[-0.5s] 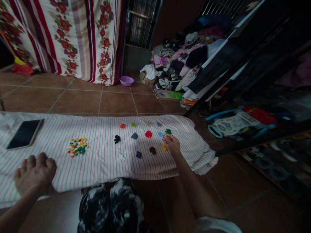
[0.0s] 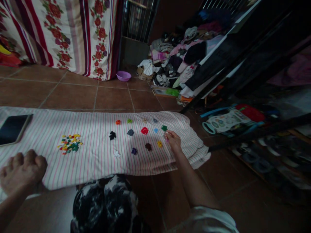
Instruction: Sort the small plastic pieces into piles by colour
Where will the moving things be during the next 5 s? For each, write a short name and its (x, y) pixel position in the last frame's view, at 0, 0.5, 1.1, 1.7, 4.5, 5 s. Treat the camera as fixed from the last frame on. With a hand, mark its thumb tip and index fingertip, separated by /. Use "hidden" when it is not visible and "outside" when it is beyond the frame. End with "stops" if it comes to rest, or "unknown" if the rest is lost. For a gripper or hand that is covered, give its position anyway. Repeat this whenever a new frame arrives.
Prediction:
small white plastic piece: (165, 133) (163, 132) (119, 151) (118, 150) hidden hidden
right hand: (166, 132)/(166, 132) (162, 131)/(163, 131) (122, 153)/(119, 152) (123, 153)/(118, 149) (113, 158)/(112, 149) (114, 157)/(111, 151)

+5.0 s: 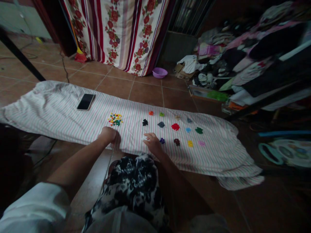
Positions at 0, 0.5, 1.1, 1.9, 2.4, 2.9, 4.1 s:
small white plastic piece: hidden hidden hidden (120, 116) (140, 118) (147, 134) hidden
left hand: (122, 137)/(117, 135) (115, 140)/(113, 135) (116, 140)/(113, 136) (114, 137)/(113, 136) (118, 140)/(115, 136) unknown
right hand: (145, 141)/(142, 135) (149, 137)/(144, 133) (124, 120)/(120, 120) (121, 117)/(120, 117) (139, 119)/(139, 117) (149, 135)/(145, 133) (143, 140)/(140, 135)

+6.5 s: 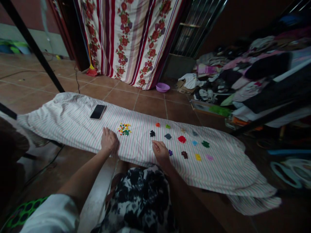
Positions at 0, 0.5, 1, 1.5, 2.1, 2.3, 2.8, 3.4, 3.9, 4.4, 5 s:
small white plastic piece: hidden hidden hidden hidden hidden (120, 127) (121, 126) (143, 129) (155, 145) stops
right hand: (154, 145)/(151, 142) (135, 137)/(132, 136) (122, 128)/(121, 129) (121, 127)/(120, 129) (121, 128)/(120, 130) (122, 128)/(121, 129) (123, 127)/(121, 126) (143, 129)/(142, 128) (157, 146)/(154, 144) (157, 150)/(154, 147) (158, 150)/(155, 145)

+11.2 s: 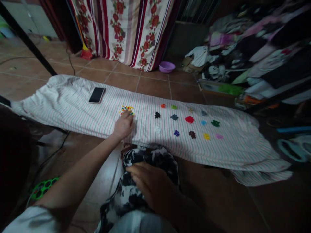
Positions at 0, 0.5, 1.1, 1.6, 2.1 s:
left hand: (132, 121)/(133, 118) (115, 118)/(110, 113) (115, 118)/(112, 113) stops
right hand: (137, 173)/(128, 169) (135, 127)/(131, 123) (129, 121)/(128, 121) (132, 121)/(129, 120) (139, 123)/(136, 122)

